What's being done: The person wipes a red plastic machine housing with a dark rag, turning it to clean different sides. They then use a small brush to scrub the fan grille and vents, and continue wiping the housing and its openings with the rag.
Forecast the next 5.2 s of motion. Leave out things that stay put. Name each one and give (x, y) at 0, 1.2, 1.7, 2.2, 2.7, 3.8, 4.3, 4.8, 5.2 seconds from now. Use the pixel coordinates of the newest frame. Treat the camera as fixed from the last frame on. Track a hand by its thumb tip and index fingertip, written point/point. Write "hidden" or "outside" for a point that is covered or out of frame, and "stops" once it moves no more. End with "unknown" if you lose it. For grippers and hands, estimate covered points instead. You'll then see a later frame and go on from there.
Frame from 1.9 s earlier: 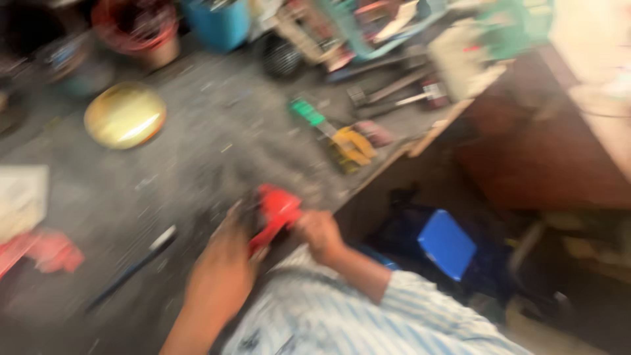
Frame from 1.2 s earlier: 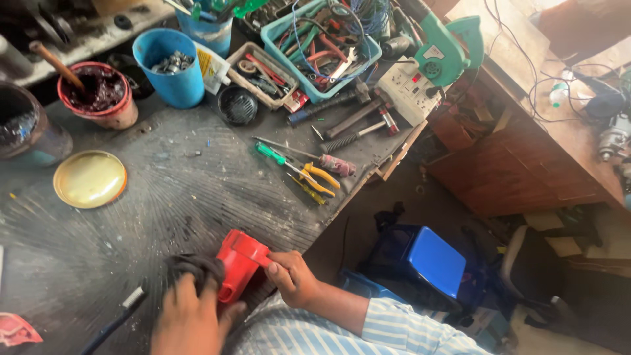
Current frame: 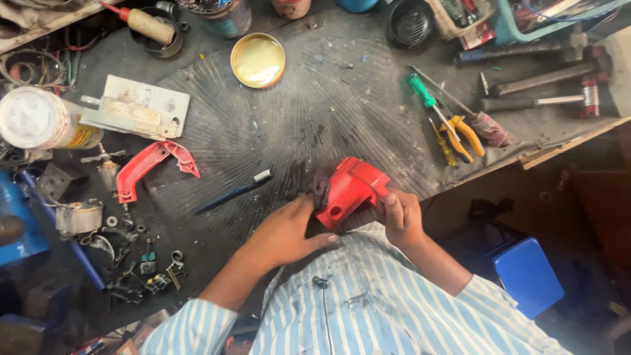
red plastic machine housing: (351, 192) (331, 202) (320, 208) (345, 174) (355, 161) (348, 158) (333, 181) (336, 166) (361, 154)
dark rag: (308, 189) (214, 237) (235, 236) (282, 199) (320, 163) (324, 188) (251, 207) (378, 220) (361, 206)
left hand: (335, 243)/(312, 198) (194, 223)/(201, 223) (210, 220)/(221, 235) (272, 212)/(276, 203) (320, 169)/(305, 169) (325, 214)/(334, 205) (264, 221)/(264, 214) (380, 226)/(368, 180) (342, 197)/(314, 160)
right hand: (392, 194)/(383, 215) (387, 177)/(359, 189) (320, 232)/(350, 185) (363, 173)/(367, 145) (332, 197)/(342, 138) (336, 187)/(338, 143) (339, 217)/(351, 169) (366, 211)/(355, 180) (360, 217)/(381, 165)

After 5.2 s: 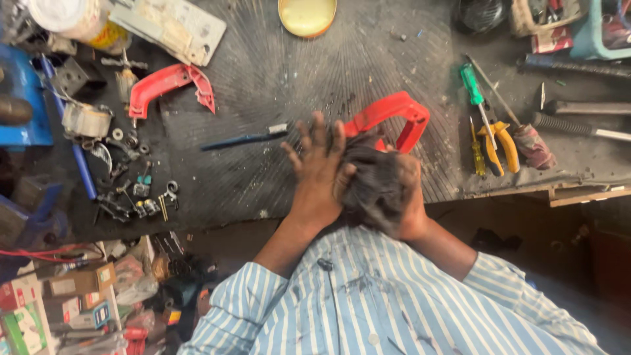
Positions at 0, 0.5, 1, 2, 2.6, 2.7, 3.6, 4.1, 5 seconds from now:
red plastic machine housing: (389, 128) (382, 131) (389, 137) (365, 154) (376, 150) (386, 147) (400, 146) (393, 145) (358, 146)
dark rag: (373, 185) (365, 178) (346, 194) hidden (348, 169) (329, 153) (379, 197) (376, 194) (295, 139)
left hand: (356, 170)/(337, 123) (358, 168)/(332, 129) (345, 198)/(340, 183) (347, 151)/(340, 161) (340, 146)/(342, 165) (322, 142)/(336, 154) (387, 184)/(369, 184) (383, 174)/(363, 179) (253, 107)/(258, 101)
right hand: (369, 196)/(407, 146) (362, 216)/(399, 162) (394, 153)/(423, 98) (358, 173)/(390, 104) (363, 161)/(403, 97) (378, 154)/(414, 93) (405, 160)/(411, 94) (400, 153)/(405, 91) (349, 168)/(387, 105)

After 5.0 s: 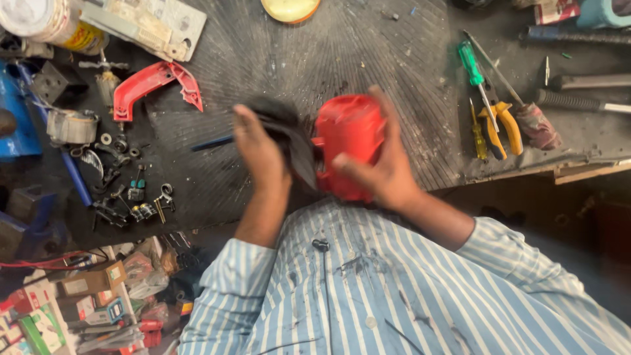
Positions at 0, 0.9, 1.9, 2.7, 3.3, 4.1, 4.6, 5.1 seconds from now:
red plastic machine housing: (350, 143) (355, 124) (343, 134) (325, 134) (334, 149) (345, 136) (329, 145) (377, 178)
dark rag: (286, 136) (336, 152) (317, 136) (321, 126) (335, 110) (331, 121) (307, 73) (297, 149)
left hand: (239, 106)/(245, 98) (367, 171)/(308, 127) (324, 170)/(320, 145) (314, 155)/(325, 132) (321, 143)/(331, 112) (326, 152)/(328, 119) (302, 78)/(293, 71) (277, 150)/(266, 109)
right hand: (341, 167)/(379, 97) (367, 130)/(385, 88) (342, 153)/(358, 113) (340, 136)/(345, 129) (344, 141)/(349, 137) (349, 145)/(354, 141) (351, 140)/(355, 128) (323, 155)/(329, 129)

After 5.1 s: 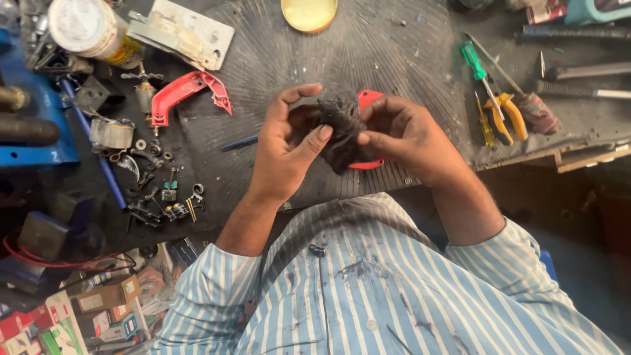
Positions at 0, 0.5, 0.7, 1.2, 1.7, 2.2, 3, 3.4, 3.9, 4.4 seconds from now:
red plastic machine housing: (369, 128) (369, 128) (369, 128) (369, 128) (369, 128) (369, 128) (369, 128) (397, 127) (406, 141) (388, 174)
dark rag: (339, 133) (353, 148) (358, 163) (406, 156) (327, 122) (375, 144) (361, 147) (343, 136) (261, 129) (342, 161)
left hand: (325, 133)/(314, 98) (293, 143)/(283, 126) (349, 147)/(351, 127) (393, 165)/(393, 131) (350, 120)/(349, 99) (405, 139)/(403, 113) (356, 145)/(349, 128) (362, 175)/(361, 156) (258, 150)/(247, 133) (347, 167)/(337, 141)
right hand: (361, 139)/(363, 117) (408, 96)/(417, 88) (372, 108)/(376, 93) (471, 95)/(373, 118) (424, 152)/(381, 104) (415, 131)/(499, 61) (408, 117)/(407, 92) (377, 154)/(380, 121) (431, 123)/(416, 97) (396, 160)/(393, 133)

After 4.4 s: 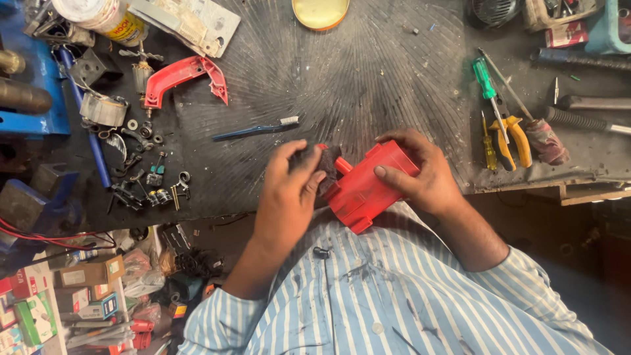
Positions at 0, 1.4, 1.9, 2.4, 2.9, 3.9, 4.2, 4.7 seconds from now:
red plastic machine housing: (370, 185) (359, 205) (348, 200) (321, 172) (299, 165) (311, 166) (320, 160) (349, 149)
dark rag: (320, 166) (270, 160) (247, 158) (263, 172) (303, 153) (283, 173) (274, 181) (274, 181)
left hand: (326, 173)/(317, 145) (278, 154)/(271, 149) (214, 161)/(236, 145) (259, 195)/(258, 160) (289, 200)/(300, 166) (256, 168)/(262, 158) (226, 158)/(234, 141) (234, 139)/(224, 131)
right hand: (381, 172)/(382, 143) (382, 185)/(383, 155) (387, 190)/(391, 159) (362, 183)/(388, 159) (309, 204)/(329, 173) (316, 193)/(346, 167) (323, 190)/(364, 143) (330, 184)/(364, 132)

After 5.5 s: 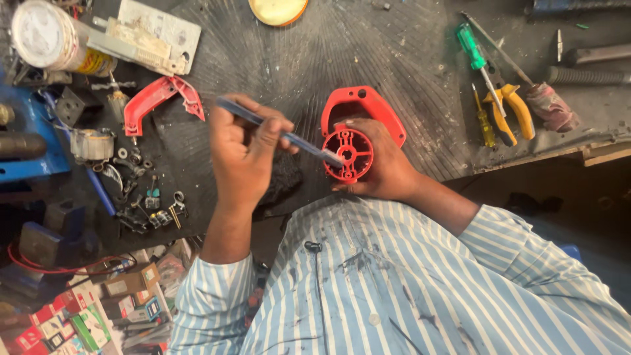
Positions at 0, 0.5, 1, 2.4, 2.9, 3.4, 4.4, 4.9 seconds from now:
red plastic machine housing: (355, 143) (354, 142) (354, 142) (353, 129) (358, 138) (354, 139) stops
blue toothbrush: (279, 132) (312, 139) (318, 136) (351, 175) (317, 128) (319, 141) (331, 140) (292, 136)
left hand: (274, 117)/(255, 105) (335, 142)/(330, 133) (333, 140)/(329, 128) (368, 169)/(366, 156) (331, 115)/(317, 112) (333, 146)/(321, 137) (337, 142)/(334, 136) (276, 127)/(280, 125)

